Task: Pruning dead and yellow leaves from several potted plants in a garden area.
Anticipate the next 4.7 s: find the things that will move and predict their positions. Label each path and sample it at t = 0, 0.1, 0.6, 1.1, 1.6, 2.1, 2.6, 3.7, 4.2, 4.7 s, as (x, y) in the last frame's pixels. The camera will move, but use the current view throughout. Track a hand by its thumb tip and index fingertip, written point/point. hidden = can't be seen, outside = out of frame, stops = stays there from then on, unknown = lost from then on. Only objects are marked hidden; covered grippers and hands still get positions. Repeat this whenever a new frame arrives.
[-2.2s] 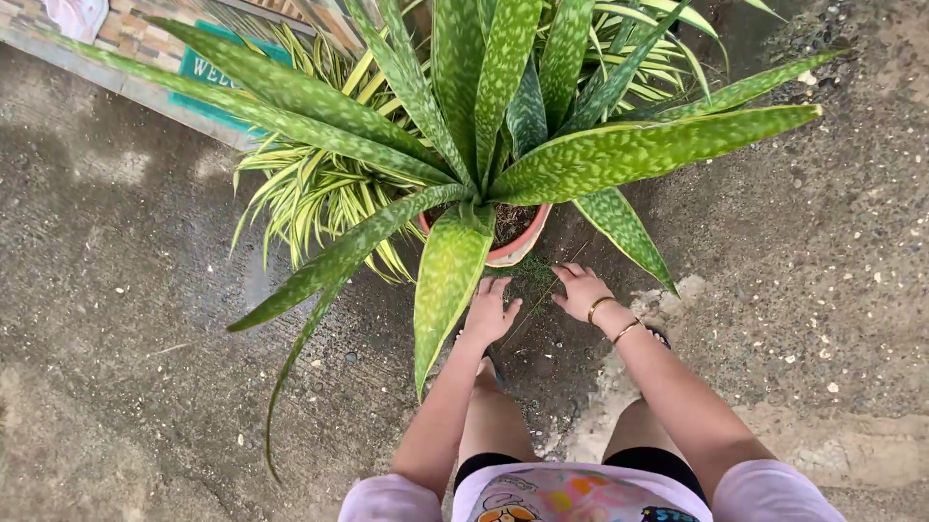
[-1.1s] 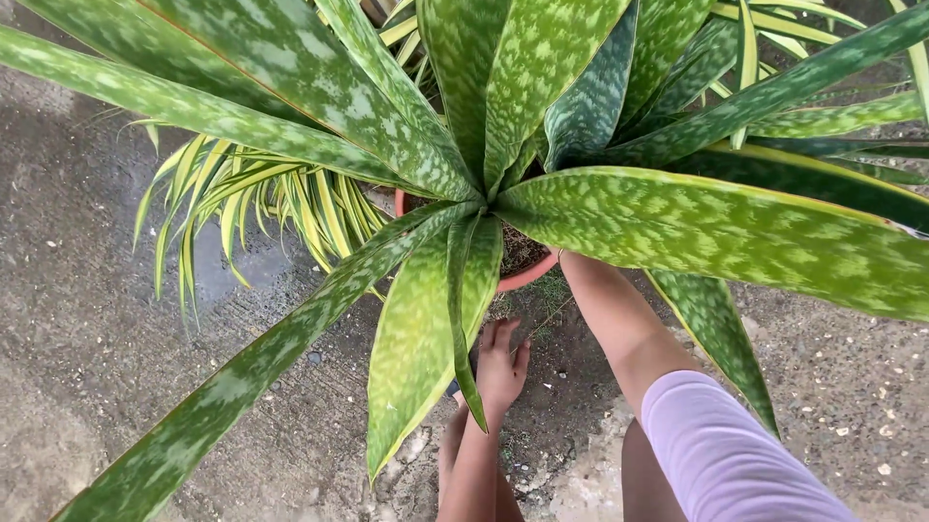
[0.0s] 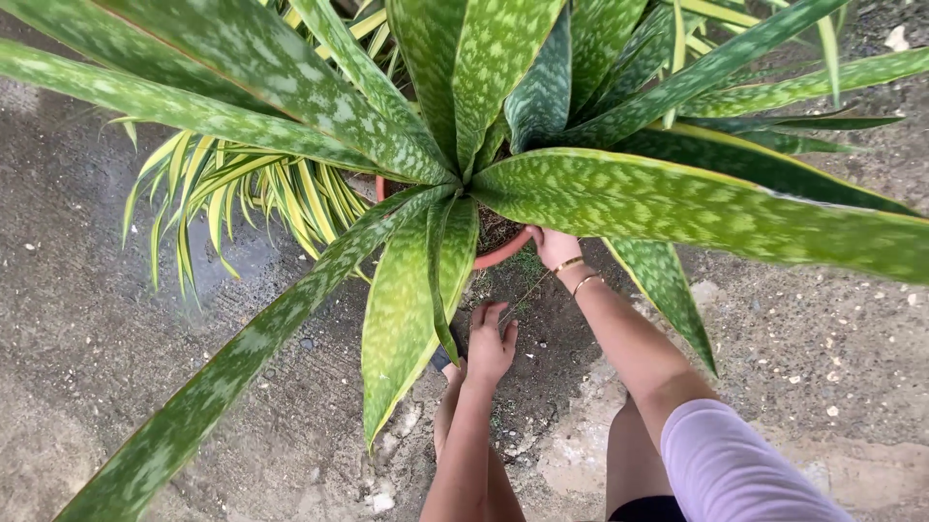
left hand: (515, 321)/(506, 302) (521, 321)/(513, 302) (564, 348)/(576, 309) outside outside unknown
right hand: (534, 233)/(535, 223) (534, 248)/(537, 241) (716, 366)/(751, 324) outside outside unknown

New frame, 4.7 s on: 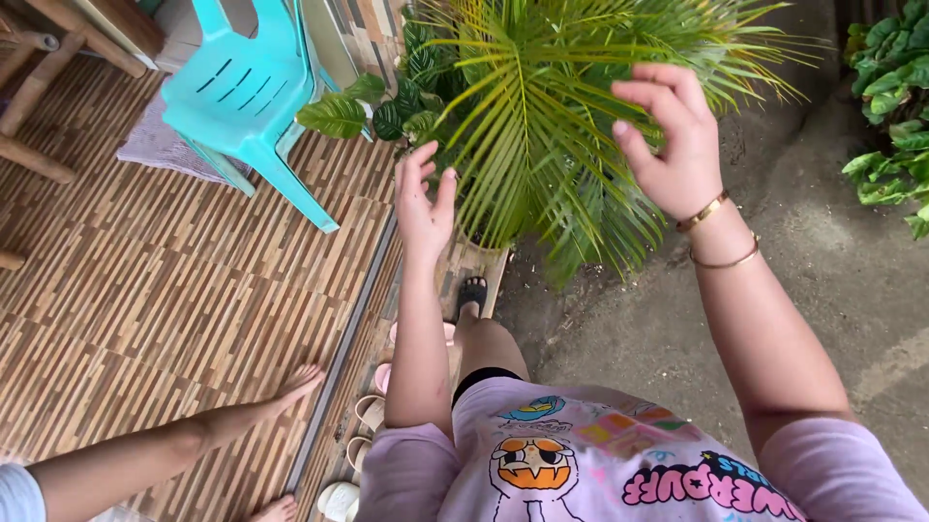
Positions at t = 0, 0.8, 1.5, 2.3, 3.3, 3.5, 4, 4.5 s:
yellow-brown palm frond: hidden (467, 12) (447, 49) (452, 20) stops
left hand: (454, 171)/(435, 142) outside/(449, 16) (439, 21)/(440, 22) outside outside outside (806, 5)/outside outside
right hand: (616, 123)/(616, 86) (471, 11)/(489, 6) (504, 74)/(501, 74) (486, 46)/(498, 40) (669, 24)/outside (711, 44)/outside (835, 59)/outside outside

